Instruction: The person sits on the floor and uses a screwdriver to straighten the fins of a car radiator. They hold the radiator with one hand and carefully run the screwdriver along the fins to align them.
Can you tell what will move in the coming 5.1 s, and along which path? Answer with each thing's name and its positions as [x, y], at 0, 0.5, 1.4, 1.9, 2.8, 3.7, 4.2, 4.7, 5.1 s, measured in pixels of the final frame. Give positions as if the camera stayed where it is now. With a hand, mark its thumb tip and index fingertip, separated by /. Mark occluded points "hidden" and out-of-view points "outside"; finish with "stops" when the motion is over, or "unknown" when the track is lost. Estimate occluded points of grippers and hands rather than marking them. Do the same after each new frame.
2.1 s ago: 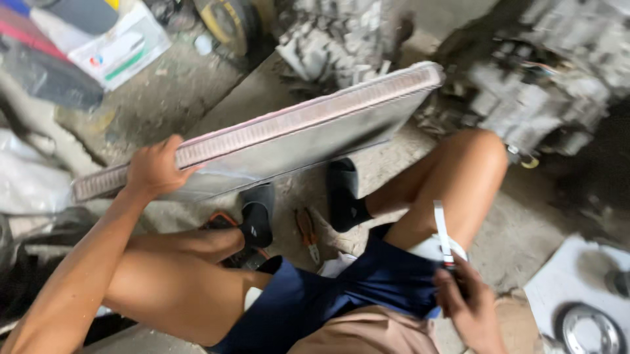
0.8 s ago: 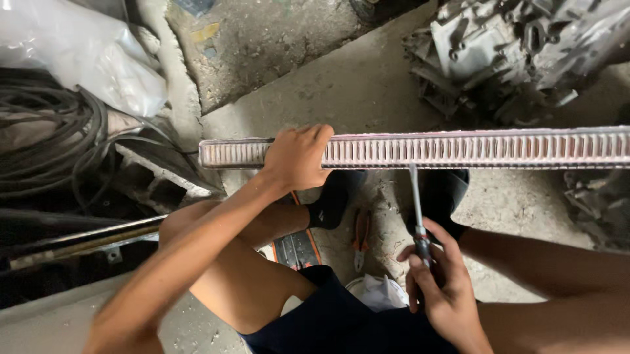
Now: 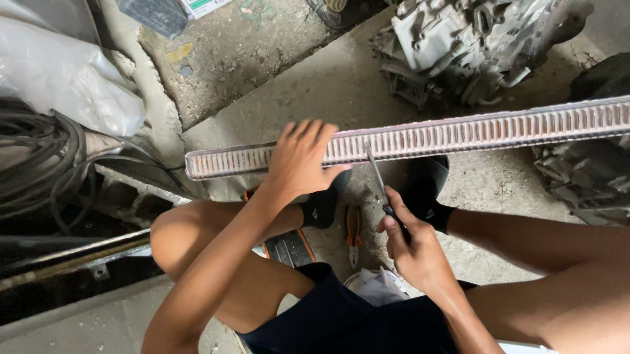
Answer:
flathead screwdriver with black handle: [387, 205] [386, 198] [403, 206] [395, 195] [401, 208] [398, 195] [396, 211] [386, 191] [388, 206]
left hand: [342, 165]/[328, 133] [364, 163]/[334, 135] [362, 163]/[333, 133] [361, 165]/[331, 136] [356, 164]/[328, 136] [358, 163]/[329, 136] [355, 159]/[326, 131] [358, 162]/[329, 134] [360, 166]/[332, 132]
right hand: [385, 222]/[388, 190] [385, 213]/[385, 183] [401, 222]/[404, 188] [397, 212]/[398, 181] [402, 224]/[404, 195] [400, 213]/[402, 184] [395, 224]/[397, 194] [388, 210]/[390, 180] [388, 216]/[390, 185]

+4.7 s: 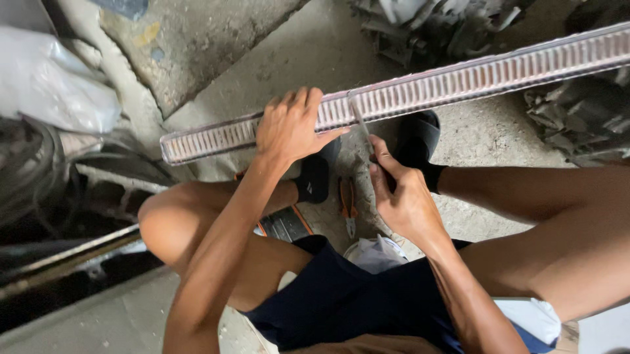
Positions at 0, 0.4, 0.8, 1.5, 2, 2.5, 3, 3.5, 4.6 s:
car radiator core: [399, 98] [403, 100] [396, 97] [393, 93] [381, 97] [373, 101] stops
flathead screwdriver with black handle: [373, 155] [376, 170] [372, 172] [368, 174] [364, 174] [360, 176] [353, 168] [352, 177] [345, 177]
left hand: [343, 129]/[309, 102] [345, 132]/[312, 99] [344, 132]/[310, 103] [340, 128]/[309, 97] [333, 133]/[301, 94] [336, 135]/[295, 106] [334, 133]/[293, 107] [328, 134]/[295, 106] [334, 135]/[293, 111]
right hand: [376, 174]/[376, 143] [377, 181]/[377, 148] [373, 185]/[373, 156] [368, 187]/[369, 152] [362, 198]/[365, 161] [359, 197]/[360, 162] [354, 186]/[355, 151] [352, 193]/[351, 158] [346, 193]/[344, 158]

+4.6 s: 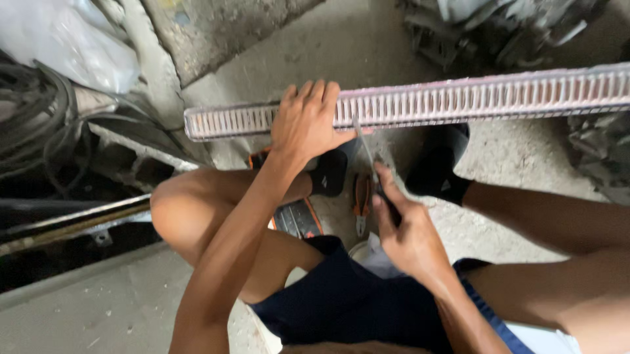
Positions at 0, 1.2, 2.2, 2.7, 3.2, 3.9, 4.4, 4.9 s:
flathead screwdriver with black handle: [376, 180] [368, 172] [357, 162] [355, 166] [353, 173] stops
left hand: [366, 131]/[327, 100] [368, 127]/[328, 91] [367, 125]/[326, 96] [364, 127]/[324, 91] [348, 128]/[310, 95] stops
right hand: [375, 197]/[378, 159] [365, 191]/[372, 155] [358, 187]/[362, 150] [357, 189]/[358, 150] [355, 199]/[358, 159] [350, 187]/[350, 148] [353, 193]/[356, 153] [348, 199]/[351, 160]

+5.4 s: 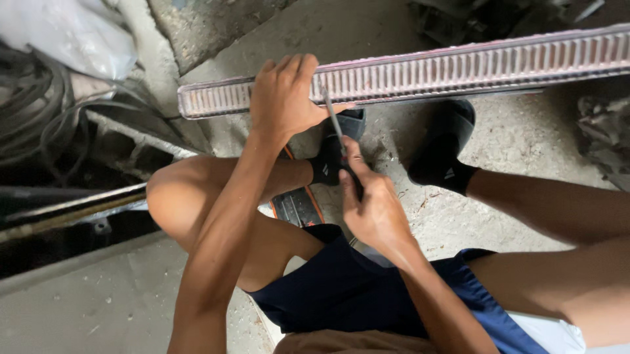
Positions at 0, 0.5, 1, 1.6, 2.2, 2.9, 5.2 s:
car radiator core: [413, 78] [413, 85] [412, 80] [417, 87] [412, 98] [401, 78] [414, 87]
flathead screwdriver with black handle: [344, 151] [338, 142] [341, 145] [395, 210] [612, 69] [569, 54] hidden
left hand: [349, 108]/[308, 73] [348, 115]/[309, 82] [351, 106]/[308, 76] [352, 121]/[310, 83] [355, 123]/[313, 90] [304, 105]/[273, 75] [356, 123]/[309, 99]
right hand: [344, 175]/[348, 137] [337, 163]/[343, 122] [339, 173]/[343, 133] [391, 230]/[405, 192] [550, 107]/[617, 26] [596, 88]/[592, 33] unknown

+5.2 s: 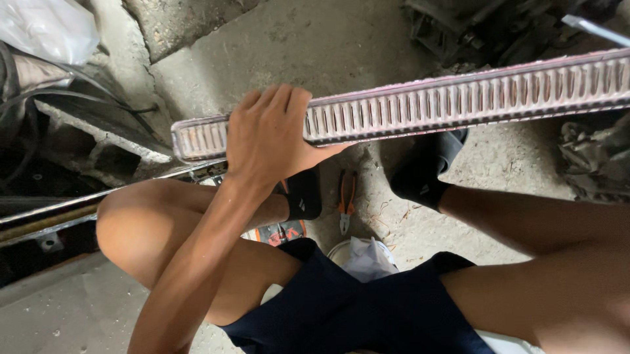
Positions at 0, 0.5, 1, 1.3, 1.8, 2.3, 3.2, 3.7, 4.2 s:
car radiator core: [413, 109] [415, 104] [420, 99] [429, 98] [435, 103] [435, 99] [454, 94] [453, 93] [502, 80]
flathead screwdriver with black handle: hidden hidden outside outside [627, 66] [627, 58] [374, 186] [365, 181] [370, 185]
left hand: [349, 142]/[300, 113] [355, 142]/[310, 105] [349, 138]/[305, 108] [367, 134]/[322, 100] [374, 139]/[329, 103] [329, 143]/[303, 99] [345, 142]/[320, 93] [341, 139]/[316, 97] [339, 124]/[317, 78]

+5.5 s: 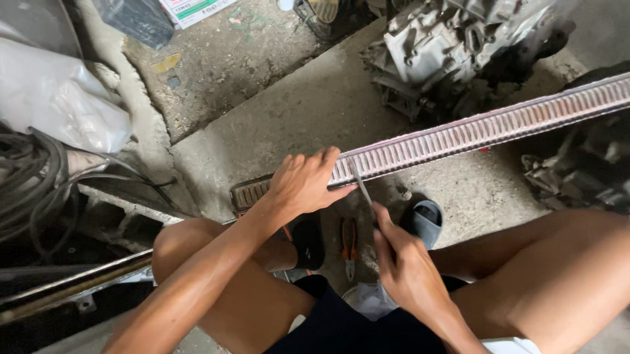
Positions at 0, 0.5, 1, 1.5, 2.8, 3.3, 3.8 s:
car radiator core: [438, 143] [449, 138] [450, 137] [453, 136] [423, 148] [425, 149] [417, 150]
flathead screwdriver with black handle: [375, 216] [381, 224] [394, 221] [391, 227] [447, 216] [439, 225] [443, 223]
left hand: [350, 188]/[330, 151] [351, 182]/[332, 145] [357, 184]/[336, 147] [353, 184]/[334, 155] [331, 200]/[326, 158] [329, 201]/[324, 160] [295, 206]/[298, 167]
right hand: [377, 235]/[377, 204] [382, 253]/[385, 213] [391, 230]/[385, 202] [387, 229]/[382, 202] [445, 238]/[449, 211] [437, 246]/[440, 220] [441, 243]/[446, 218]

